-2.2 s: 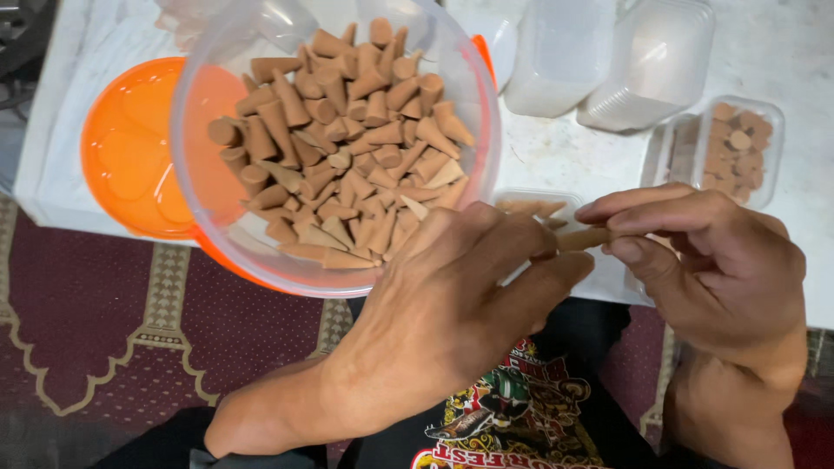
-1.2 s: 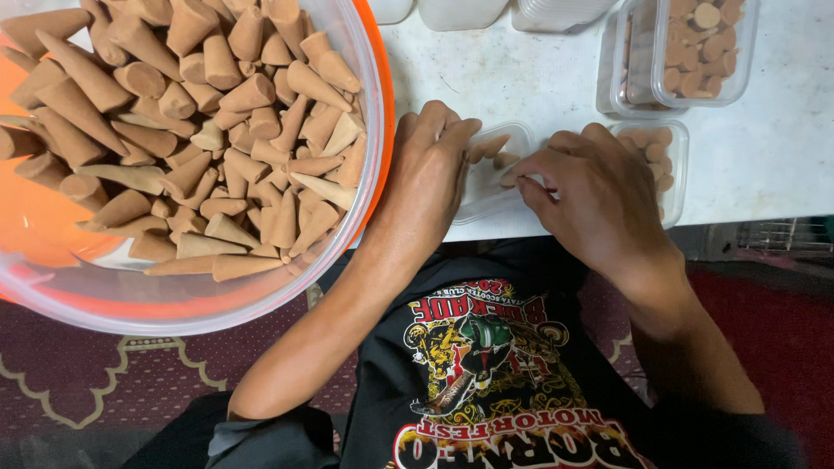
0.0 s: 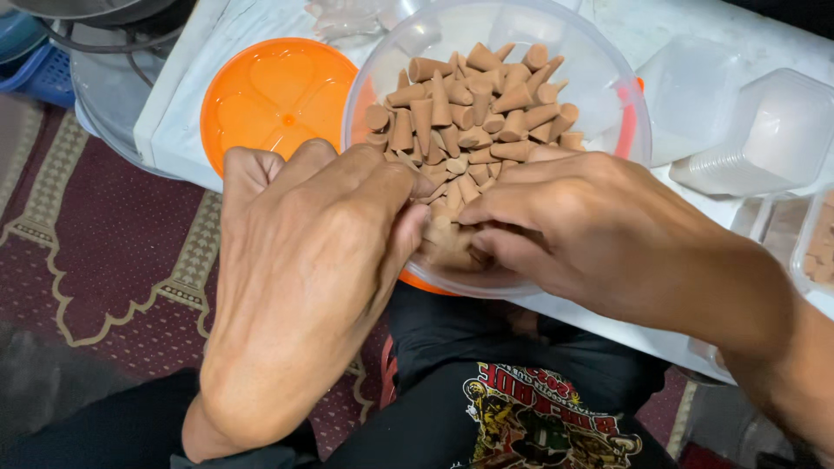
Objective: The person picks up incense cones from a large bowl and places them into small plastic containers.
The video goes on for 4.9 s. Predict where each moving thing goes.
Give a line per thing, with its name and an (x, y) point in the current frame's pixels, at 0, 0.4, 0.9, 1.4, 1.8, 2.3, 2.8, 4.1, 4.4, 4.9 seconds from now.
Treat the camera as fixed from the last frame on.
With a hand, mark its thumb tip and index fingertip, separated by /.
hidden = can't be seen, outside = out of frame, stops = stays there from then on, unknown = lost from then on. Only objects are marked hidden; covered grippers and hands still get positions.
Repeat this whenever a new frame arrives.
tan incense cone: hidden hidden (659, 254) (652, 274) (602, 272) hidden hidden hidden hidden hidden
left hand: (422, 207)/(410, 221) (406, 201)/(390, 220) (580, 258)/(589, 257) (652, 344)/(666, 296) (596, 306)/(617, 233) (585, 307)/(614, 234) (590, 306)/(613, 235) (615, 335)/(618, 253) (660, 416)/(677, 316) (459, 198)/(450, 216)
right hand: (485, 241)/(476, 243) (453, 237)/(471, 235) (671, 266)/(643, 228) (661, 286)/(661, 278) (618, 278)/(614, 279) (609, 278)/(606, 267) (615, 279)/(611, 267) (648, 284)/(646, 277) (685, 263)/(681, 252) (560, 221)/(595, 238)

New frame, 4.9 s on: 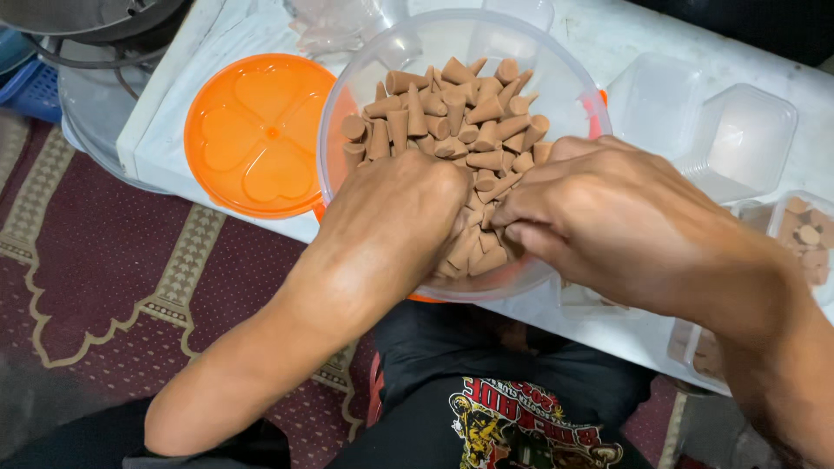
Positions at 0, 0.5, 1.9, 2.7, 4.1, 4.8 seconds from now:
left hand: (429, 208)/(420, 226) (437, 202)/(421, 222) (575, 330)/(589, 246) (600, 391)/(626, 303) (394, 191)/(437, 131) (398, 166)/(426, 148)
right hand: (526, 230)/(559, 246) (523, 217)/(558, 228) (587, 306)/(587, 300) (671, 275)/(661, 263) (485, 255)/(455, 274) (472, 243)/(492, 234)

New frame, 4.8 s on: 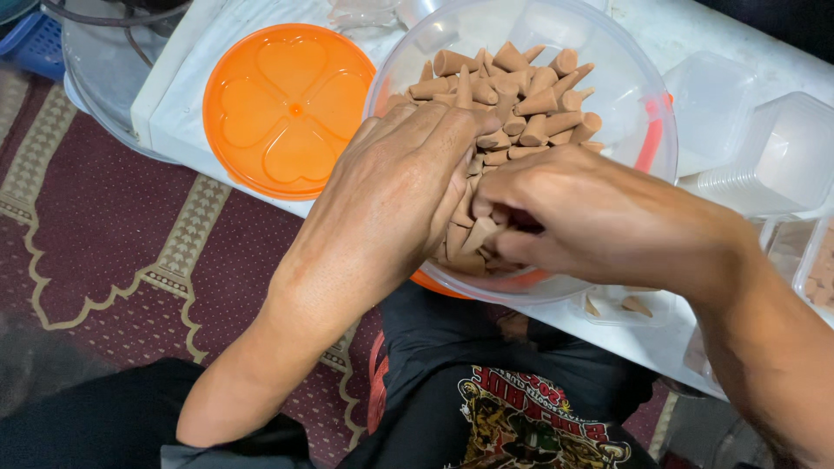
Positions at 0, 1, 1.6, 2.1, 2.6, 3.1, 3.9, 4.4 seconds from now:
tan incense cone: (480, 234) (757, 290) (643, 292) (626, 283) hidden hidden hidden hidden
left hand: (451, 157)/(484, 140) (813, 326)/(807, 323) (614, 334)/(646, 257) (614, 327)/(650, 251) (624, 347)/(646, 271) (498, 232)/(499, 216) (405, 131)/(409, 157) (433, 145)/(416, 142)
right hand: (511, 241)/(534, 234) (735, 317)/(776, 262) (652, 298)/(649, 296) (638, 288)/(636, 293) (643, 298)/(638, 282) (644, 236)/(627, 234) (472, 189)/(459, 165) (471, 166)/(462, 174)

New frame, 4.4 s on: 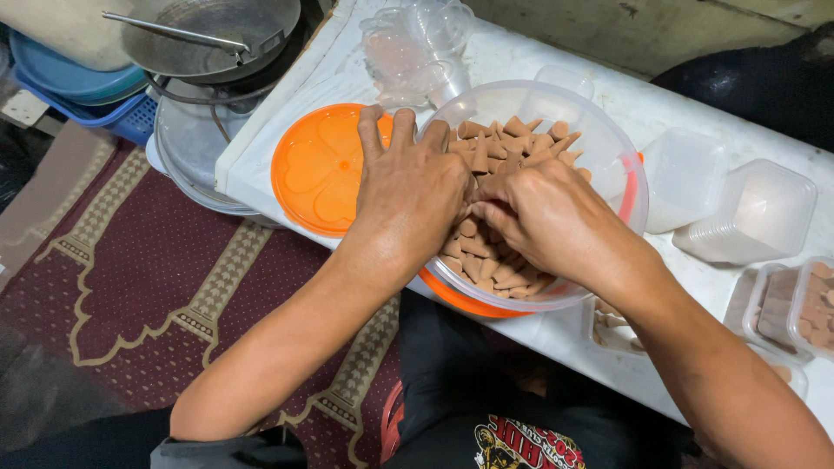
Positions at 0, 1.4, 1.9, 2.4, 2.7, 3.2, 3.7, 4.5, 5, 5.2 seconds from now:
brown incense cone: hidden hidden hidden hidden hidden hidden (562, 230) (668, 330) hidden hidden
left hand: (462, 190)/(448, 188) (611, 362)/(653, 296) (615, 356)/(647, 294) (690, 389)/(711, 328) (571, 261)/(579, 220) (469, 226)/(475, 229) (538, 203)/(521, 211) (661, 326)/(695, 305) (625, 309)/(632, 309) (623, 314)/(635, 303)
right hand: (492, 206)/(485, 213) (649, 341)/(658, 355) (637, 337)/(642, 352) (695, 308)/(682, 301) (671, 269)/(675, 250) (555, 259)/(565, 258) (563, 246)/(560, 228) (680, 331)/(668, 324) (643, 328)/(647, 328) (643, 323)/(651, 329)

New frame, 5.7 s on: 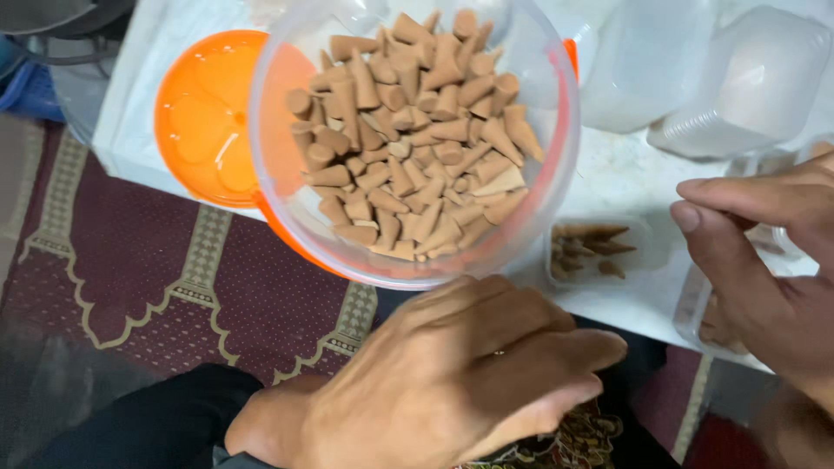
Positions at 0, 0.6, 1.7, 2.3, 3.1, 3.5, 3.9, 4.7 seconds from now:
brown incense cone: hidden hidden (528, 195) (636, 272) (610, 249) stops
left hand: (583, 398)/(608, 339) (362, 174)/(356, 174) (473, 204)/(440, 192) (608, 283)/(595, 282) (595, 262)/(580, 269) (593, 263)/(574, 270) (583, 270)/(591, 268) (586, 271)/(594, 270)
right hand: (681, 209)/(689, 187) (472, 166)/(473, 183) (527, 230)/(523, 179) (663, 284)/(637, 269) (618, 266)/(620, 278) (617, 269)/(617, 277) (612, 270)/(615, 281) (615, 269)/(626, 285)

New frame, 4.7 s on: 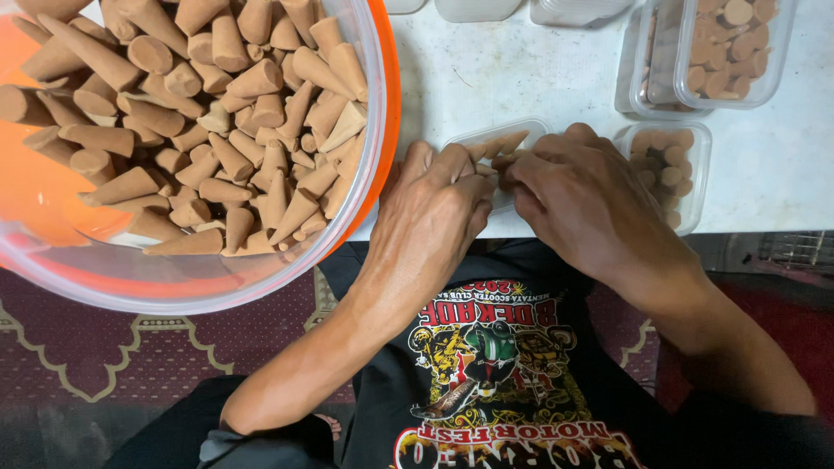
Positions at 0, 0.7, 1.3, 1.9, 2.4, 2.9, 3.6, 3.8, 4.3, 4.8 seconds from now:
brown incense cone: hidden hidden hidden hidden hidden hidden (48, 56) (61, 50) (407, 128) (529, 177)
left hand: (480, 202)/(490, 197) (79, 190)/(78, 146) (21, 114)/(20, 57) outside outside outside outside outside (256, 252)/(201, 154) (492, 228)/(477, 165)
right hand: (519, 186)/(535, 200) (459, 114)/(458, 122) (275, 88)/(280, 83) (214, 168)/(215, 157) (281, 198)/(302, 192) (215, 148)/(221, 144) (78, 68)/(110, 64) (78, 59)/(132, 57) (413, 159)/(407, 101) (541, 173)/(543, 162)

